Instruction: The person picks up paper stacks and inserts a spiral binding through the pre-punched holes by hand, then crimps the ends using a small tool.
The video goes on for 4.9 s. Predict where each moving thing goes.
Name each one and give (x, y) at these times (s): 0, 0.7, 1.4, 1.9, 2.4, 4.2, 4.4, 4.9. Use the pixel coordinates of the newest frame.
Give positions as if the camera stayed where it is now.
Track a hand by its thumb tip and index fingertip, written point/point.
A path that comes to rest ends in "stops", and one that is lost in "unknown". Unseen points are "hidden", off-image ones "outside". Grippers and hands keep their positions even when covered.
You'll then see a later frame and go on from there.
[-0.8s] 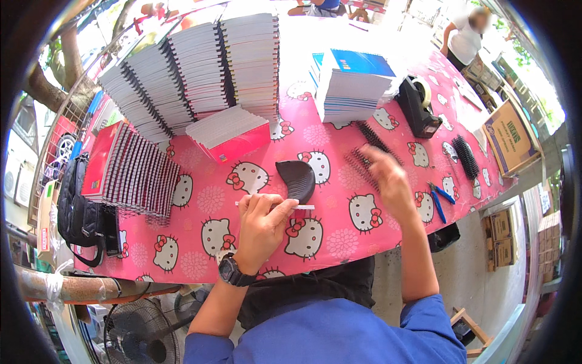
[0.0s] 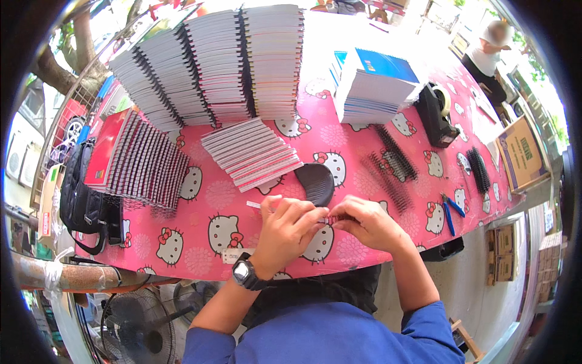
pink notebook: (287, 214) (289, 208) (295, 206) (288, 219) (290, 217) (297, 216) (298, 219) (303, 218)
stack of unbound pink notebooks: (252, 155) (248, 145) (243, 134) stops
black curved tool: (316, 183) (316, 183) (316, 183) (316, 183) (316, 183) (331, 201) (318, 195) (300, 199)
black spiral binding coil: (340, 219) (339, 213) (341, 213) (337, 223) (329, 225) (323, 235) (333, 235) (318, 223)
left hand: (319, 224)/(322, 210) (249, 165)/(198, 127) (273, 183)/(237, 131) (307, 222)/(309, 216) (322, 229)/(323, 216) (283, 214)/(275, 186) (278, 205)/(276, 184) (282, 203)/(282, 182)
right hand: (336, 224)/(336, 212) (331, 221)/(332, 210) (330, 219)/(334, 208) (333, 227)/(338, 218) (333, 222)/(330, 202) (327, 212)/(322, 205) (325, 202)/(317, 195) (311, 197)/(305, 188)

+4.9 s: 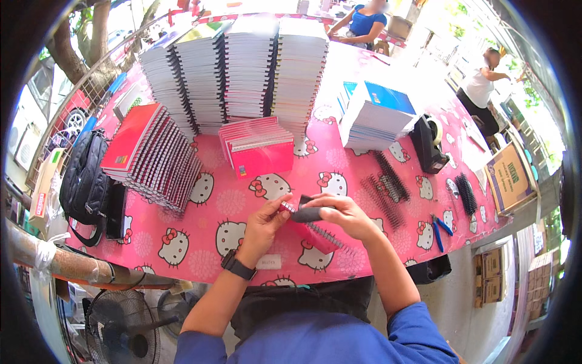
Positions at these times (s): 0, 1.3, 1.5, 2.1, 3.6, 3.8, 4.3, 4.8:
pink notebook: (307, 229) hidden hidden hidden (362, 310) (395, 290) (146, 138) (141, 141)
black curved tool: (308, 210) hidden hidden hidden (343, 199) stops
black spiral binding coil: (322, 234) hidden hidden hidden hidden hidden (167, 160) (160, 151)
left hand: (289, 214)/(290, 195) (372, 283)/(367, 282) (369, 297)/(362, 300) (378, 313)/(377, 309) (372, 287)/(379, 272) (404, 270)/(416, 240) (111, 152)/(111, 137) (102, 146)/(121, 134)
right hand: (319, 209)/(312, 202) (371, 284)/(375, 283) (368, 292)/(371, 295) (402, 333)/(430, 331) (376, 302)/(391, 284) (399, 283)/(411, 264) (168, 106)/(171, 86) (165, 97)/(165, 98)

